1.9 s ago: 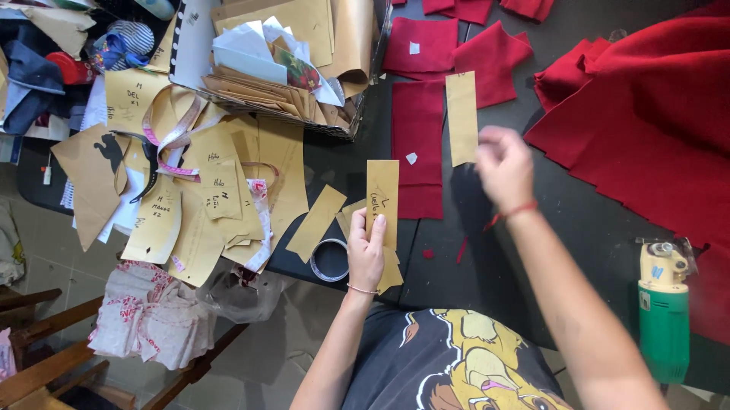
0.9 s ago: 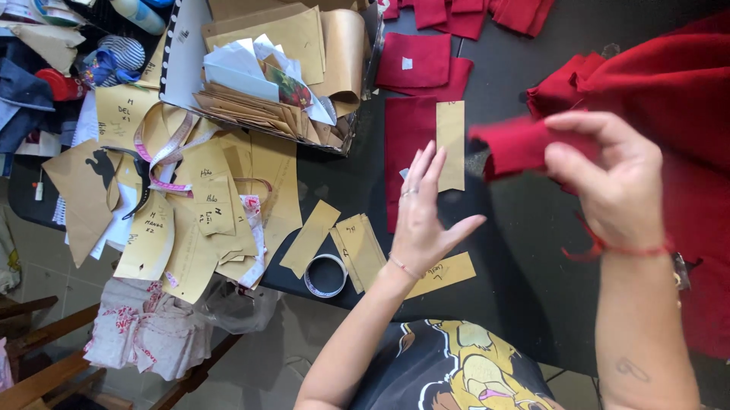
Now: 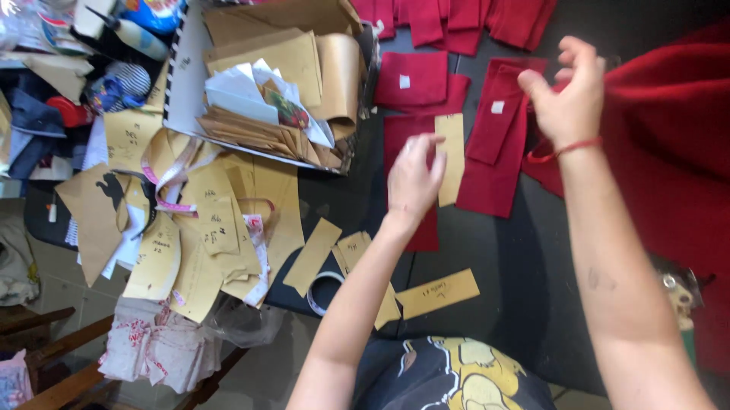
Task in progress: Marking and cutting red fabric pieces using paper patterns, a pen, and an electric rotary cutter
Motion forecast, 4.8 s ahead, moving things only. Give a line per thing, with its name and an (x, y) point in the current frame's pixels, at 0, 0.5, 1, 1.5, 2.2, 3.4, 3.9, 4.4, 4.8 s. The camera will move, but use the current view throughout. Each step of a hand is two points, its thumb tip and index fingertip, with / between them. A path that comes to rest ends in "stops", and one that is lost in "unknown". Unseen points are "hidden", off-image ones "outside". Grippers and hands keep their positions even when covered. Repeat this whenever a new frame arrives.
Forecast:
narrow notched paper pattern: (451, 159) (452, 170) (458, 188) (462, 195) (545, 303) (518, 296) (705, 376) outside (714, 330)
green electric rotary cutter: (682, 319) (682, 319) (682, 319) (682, 319) (716, 355) (603, 286) stops
folded red fabric piece with label: (412, 79) (416, 81) (410, 73) (402, 49) (434, 106) stops
left hand: (440, 154)/(442, 140) (429, 95)/(418, 91) (433, 93)/(422, 84) (409, 63)/(411, 48) (526, 255)/(529, 252) (526, 320)/(521, 309) (711, 387)/(701, 381) outside (650, 350)/(682, 320)
right hand: (525, 76)/(563, 44) (444, 155)/(458, 126) (452, 155)/(451, 124) (460, 163)/(456, 135) (647, 324)/outside (509, 288)/(537, 260) (719, 361)/(697, 350) outside (717, 297)/(715, 281)

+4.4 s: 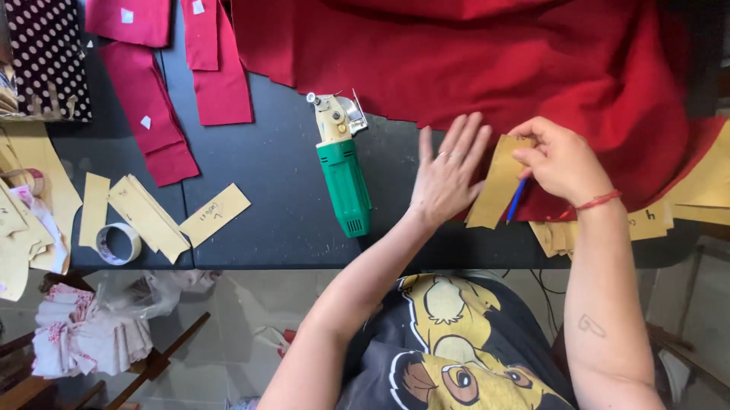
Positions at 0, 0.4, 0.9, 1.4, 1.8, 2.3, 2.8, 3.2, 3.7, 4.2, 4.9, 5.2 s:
narrow notched paper pattern: (498, 182) (451, 179) (451, 176) (453, 171) stops
blue pen: (517, 196) (517, 196) (517, 196) (517, 196) (520, 183) (491, 196) (503, 241) (499, 241) (496, 129) (503, 140) (519, 221) (516, 196)
left hand: (485, 185)/(488, 126) (397, 214)/(403, 176) (435, 215)/(445, 188) (441, 218)/(447, 185) (447, 224)/(452, 184) (447, 225)/(453, 179) (449, 202)/(461, 170) (449, 204)/(465, 166) (448, 203)/(465, 156) (449, 179)/(466, 143) (455, 152)/(460, 136) (447, 171)/(454, 122)
right hand: (515, 152)/(510, 144) (457, 148)/(453, 132) (459, 142)/(453, 129) (469, 137)/(476, 115) (508, 186)/(517, 207) (471, 189)/(473, 163) (489, 227)/(485, 221) (486, 225)/(481, 224) (470, 127)/(476, 118) (487, 133)/(486, 128) (490, 219)/(500, 227) (487, 219)/(514, 232)

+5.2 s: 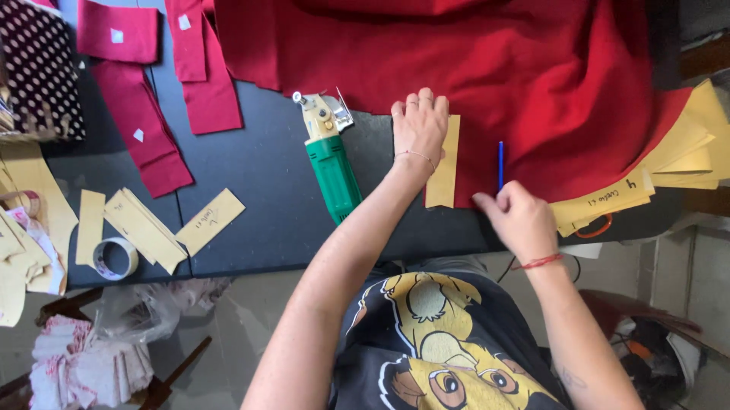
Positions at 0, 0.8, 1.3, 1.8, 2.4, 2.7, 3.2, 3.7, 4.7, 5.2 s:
narrow notched paper pattern: (444, 162) (229, 202) stops
green electric rotary cutter: (328, 158) (319, 159) (467, 304) (469, 268) (470, 219) (471, 176) (536, 143) (519, 119) (432, 223) (362, 203)
blue pen: (501, 171) (483, 181) (483, 181) (483, 181) (483, 181) (483, 181) (483, 181) (483, 181) (483, 181) hidden
narrow red fabric strip: hidden hidden hidden hidden hidden (425, 158) (425, 158) (425, 158) (248, 207) (14, 16)
left hand: (436, 161)/(438, 113) (196, 196)/(146, 166) (404, 208)/(418, 204) (420, 212)/(432, 208) (420, 210)/(430, 207) (433, 196)/(428, 198) (408, 201)/(425, 198) (411, 201)/(424, 202) (229, 202)/(236, 194) outside
right hand: (478, 200)/(505, 210) (309, 187)/(331, 140) (434, 299)/(476, 288) (439, 253)/(477, 252) (438, 204)/(478, 205) (435, 162)/(470, 166) (512, 158)/(526, 143) (502, 139)/(508, 120) (407, 229)/(438, 215) (346, 217)/(369, 198)

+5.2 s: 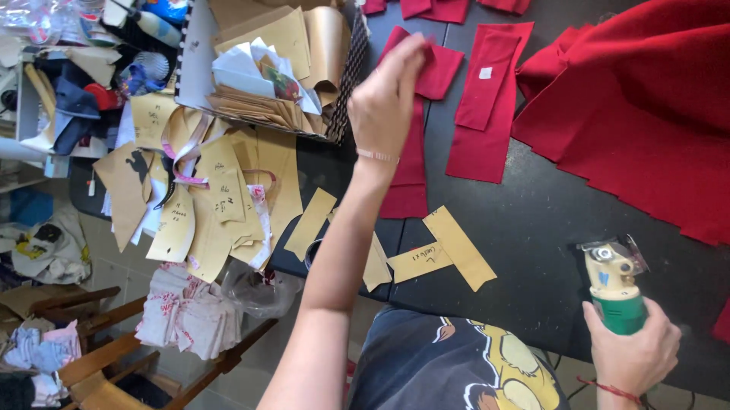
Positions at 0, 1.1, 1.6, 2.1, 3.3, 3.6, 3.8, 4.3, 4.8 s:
paper collar pattern marked L: (421, 261) (421, 261) (421, 261) (431, 260) (423, 259) (449, 244) (447, 237) outside outside
green electric rotary cutter: (619, 302) (570, 258) stops
blue pen: hidden hidden hidden hidden (466, 252) (549, 284) (638, 323) outside outside
large red fabric sheet: (639, 114) (639, 114) (639, 114) (639, 114) (639, 114) (639, 114) (639, 114) (639, 114) outside
narrow red fabric strip: (411, 48) (424, 61) stops
left hand: (420, 64)/(422, 45) (469, 286)/(458, 286) (464, 306)/(448, 304) (435, 258)/(418, 233) (380, 232)/(387, 213) (439, 262)/(431, 227) (437, 245)/(433, 236) outside/(714, 255) (717, 148)/(681, 174)
right hand: (590, 308)/(644, 305) (551, 269)/(601, 255) unknown

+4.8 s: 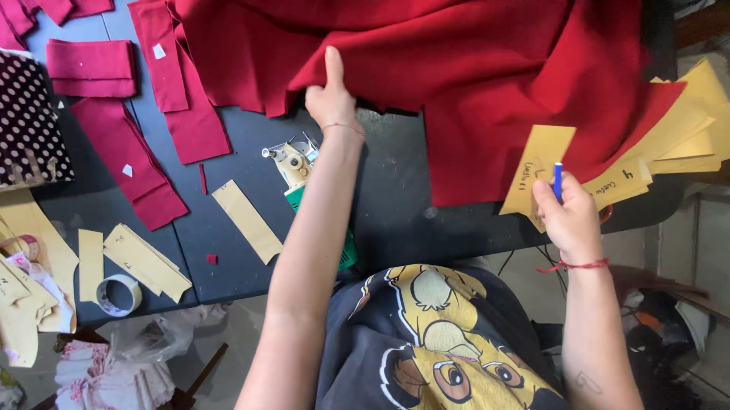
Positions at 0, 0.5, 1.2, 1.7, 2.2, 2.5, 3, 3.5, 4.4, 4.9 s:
paper collar pattern marked L: (538, 171) (543, 118) (439, 150) (436, 152) (437, 155) (436, 156) (439, 156) (438, 156) (433, 162) (225, 101)
blue pen: (558, 184) (545, 151) (459, 157) (455, 157) (456, 157) (454, 156) (453, 102) (462, 116) (501, 196) (430, 211)
large red fabric sheet: (439, 68) (416, 71) stops
left hand: (331, 50)/(336, 83) (473, 158)/(452, 102) (399, 183)/(411, 176) (430, 170)/(437, 137) (430, 177)/(437, 139) (427, 177)/(436, 139) (427, 165)/(435, 138) (428, 152)/(439, 129) (419, 152)/(419, 112) (203, 153)/(186, 143)
right hand: (539, 183)/(541, 197) (539, 140)/(545, 148) (446, 162)/(457, 153) (444, 165)/(451, 155) (445, 167)/(451, 156) (450, 161)/(458, 156) (445, 106)/(448, 101) (457, 112)/(456, 110) (485, 201)/(510, 216) (300, 231)/(317, 182)

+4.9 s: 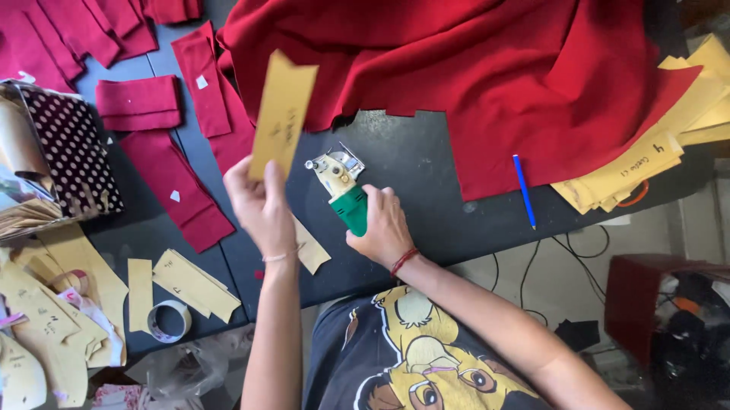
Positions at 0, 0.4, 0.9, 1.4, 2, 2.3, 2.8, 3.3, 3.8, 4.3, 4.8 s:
paper collar pattern marked L: (282, 117) (315, 198) stops
green electric rotary cutter: (351, 205) (478, 255) (531, 254) (524, 225) (508, 156) (550, 142) (550, 108) (513, 112) (677, 244) (698, 264) (489, 215)
red fabric collar strip: hidden hidden hidden hidden (461, 147) (461, 147) (461, 147) (461, 147) (556, 139) (582, 200) (291, 283)
left hand: (271, 164)/(254, 157) (335, 227)/(321, 210) (471, 209)/(484, 199) (471, 207)/(483, 199) (482, 192)/(477, 183) (464, 191)/(467, 190) (464, 190)/(463, 194) (462, 189)/(466, 185) (572, 144)/(586, 134) (601, 167)/(594, 147) (259, 269)/(261, 261)
right hand: (352, 237)/(366, 187) (462, 279)/(471, 237) (504, 263)/(535, 250) (499, 234)/(526, 224) (468, 170)/(497, 161) (541, 159)/(542, 141) (559, 133)/(548, 110) (522, 141)/(516, 114) (637, 258)/(643, 237) (658, 278)/(666, 265) (475, 236)/(498, 207)

